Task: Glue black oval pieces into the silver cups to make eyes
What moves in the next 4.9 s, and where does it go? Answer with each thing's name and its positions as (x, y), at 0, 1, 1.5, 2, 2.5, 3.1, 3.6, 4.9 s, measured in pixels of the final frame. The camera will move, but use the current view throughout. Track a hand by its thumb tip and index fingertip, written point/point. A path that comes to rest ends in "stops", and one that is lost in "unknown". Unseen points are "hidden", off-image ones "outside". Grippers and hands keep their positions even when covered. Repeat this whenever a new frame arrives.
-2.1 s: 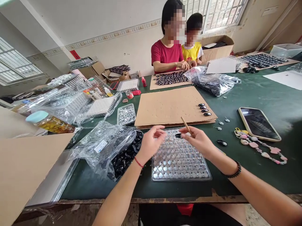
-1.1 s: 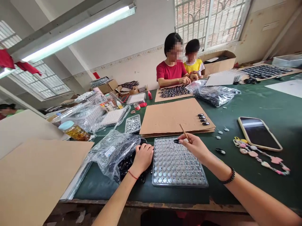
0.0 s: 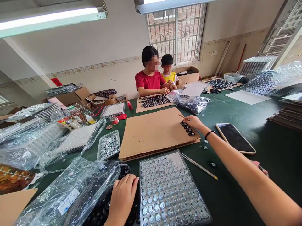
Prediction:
thin wooden stick: (182, 117) (188, 121) (184, 121) (184, 119) (185, 122) (183, 121) (190, 126) (193, 129)
left hand: (137, 178)/(136, 182) (129, 176)/(128, 177) (129, 177)/(128, 178) (130, 178)/(128, 178) (130, 177)/(128, 178) (129, 177)/(128, 177) (129, 177)/(128, 177) (127, 176)/(126, 175)
right hand: (184, 121)/(184, 122) (191, 125)/(189, 126) (187, 124)/(186, 125) (186, 123)/(186, 124) (187, 125)/(187, 125) (185, 124)/(185, 125) (190, 128)/(189, 128) (194, 131)/(192, 132)

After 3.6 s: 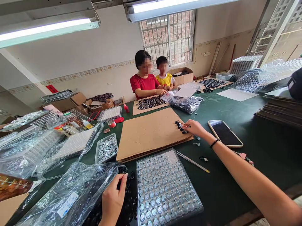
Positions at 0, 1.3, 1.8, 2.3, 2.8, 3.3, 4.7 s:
thin wooden stick: (184, 125) (187, 128) (186, 124) (185, 124) (179, 144) (175, 153) (172, 191)
black oval piece: hidden hidden hidden hidden (138, 179) (137, 178) (149, 181)
right hand: (184, 127)/(183, 127) (187, 130)/(185, 130) (187, 126)/(186, 125) (184, 130)/(181, 133) (175, 148)/(174, 155) (169, 155)/(170, 159) (164, 190)/(161, 189)

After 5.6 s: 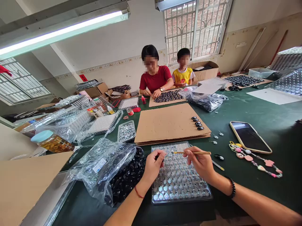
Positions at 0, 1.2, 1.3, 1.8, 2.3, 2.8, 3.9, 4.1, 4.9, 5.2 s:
thin wooden stick: (193, 153) (194, 157) (198, 155) (199, 151) (190, 165) (186, 167) (175, 148) (175, 150) (194, 107) (193, 110)
black oval piece: (157, 156) (161, 160) (151, 153) (148, 150) (169, 163) (169, 162) hidden hidden (192, 114) (192, 116)
small silver cup: hidden hidden (174, 154) (175, 151) (172, 162) (172, 162) hidden hidden hidden hidden
left hand: (165, 153)/(167, 156) (168, 156)/(169, 158) (157, 148)/(159, 149) (155, 147)/(154, 149) (176, 167)/(176, 160) (176, 166)/(175, 159) unknown
right hand: (187, 152)/(185, 156) (190, 155)/(187, 158) (194, 153)/(190, 156) (193, 150)/(191, 151) (187, 165)/(182, 167) (184, 168)/(181, 169) (173, 159)/(175, 155) (176, 162)/(175, 159) (193, 113)/(193, 113) (193, 114)/(192, 114)

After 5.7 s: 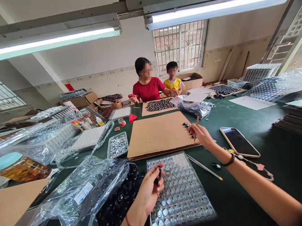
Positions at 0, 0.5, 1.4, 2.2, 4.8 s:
thin wooden stick: (196, 127) (187, 150) (180, 179) (189, 168) hidden
left hand: (160, 169)/(162, 166) (160, 167)/(162, 164) (170, 175)/(172, 176) (170, 174)/(172, 171) unknown
right hand: (192, 123)/(188, 131) (184, 151)/(185, 158) (177, 179)/(173, 180) (182, 170)/(179, 171) unknown

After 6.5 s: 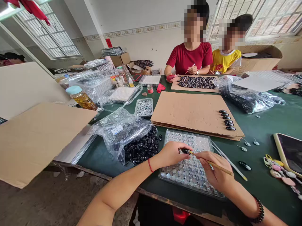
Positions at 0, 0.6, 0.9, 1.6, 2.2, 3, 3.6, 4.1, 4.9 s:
thin wooden stick: (212, 164) (210, 153) (205, 139) (202, 139) (226, 98) (235, 108) (205, 132) (208, 137) (215, 147)
black oval piece: (185, 151) (183, 149) (185, 149) (189, 146) (221, 105) stops
black oval piece: hidden hidden hidden hidden (170, 136) (170, 137) hidden hidden (176, 142)
left hand: (192, 158)/(194, 150) (190, 153)/(192, 151) (194, 154)/(194, 150) (193, 149)/(195, 147) (174, 138)/(175, 131) (172, 134)/(174, 127) (181, 135)/(180, 135) (189, 149)/(192, 147) (189, 144)/(188, 141)
right hand: (202, 160)/(196, 159) (201, 151)/(196, 154) (198, 144)/(198, 147) (194, 148)/(193, 146) (225, 106)/(223, 106) (232, 104)/(221, 112) (199, 131)/(197, 137) (193, 148)/(191, 151) (205, 144)/(199, 146)

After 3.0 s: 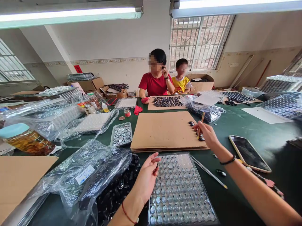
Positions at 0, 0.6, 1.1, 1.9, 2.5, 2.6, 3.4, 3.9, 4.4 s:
thin wooden stick: (201, 124) (186, 152) (189, 157) (197, 169) (209, 165) (207, 170) (196, 182) (194, 161) (187, 151)
black oval piece: (155, 167) hidden hidden (163, 172) (161, 170) (161, 169) (170, 174) (172, 178) (180, 163)
small silver cup: hidden hidden hidden hidden (182, 167) (180, 169) (176, 175) hidden hidden
left hand: (157, 163)/(157, 154) (166, 162)/(165, 162) (176, 177)/(179, 172) (175, 171)/(174, 166) (159, 156)/(159, 158) (175, 173)/(170, 172) (180, 181)/(177, 172) (180, 182)/(180, 178) (170, 179)/(169, 165)
right hand: (198, 122)/(193, 129) (181, 152)/(180, 159) (179, 175)/(178, 179) (189, 168)/(184, 171) (200, 165)/(193, 166) (197, 169)/(191, 170) (187, 180)/(183, 183) (191, 162)/(193, 177) (185, 160)/(182, 161)

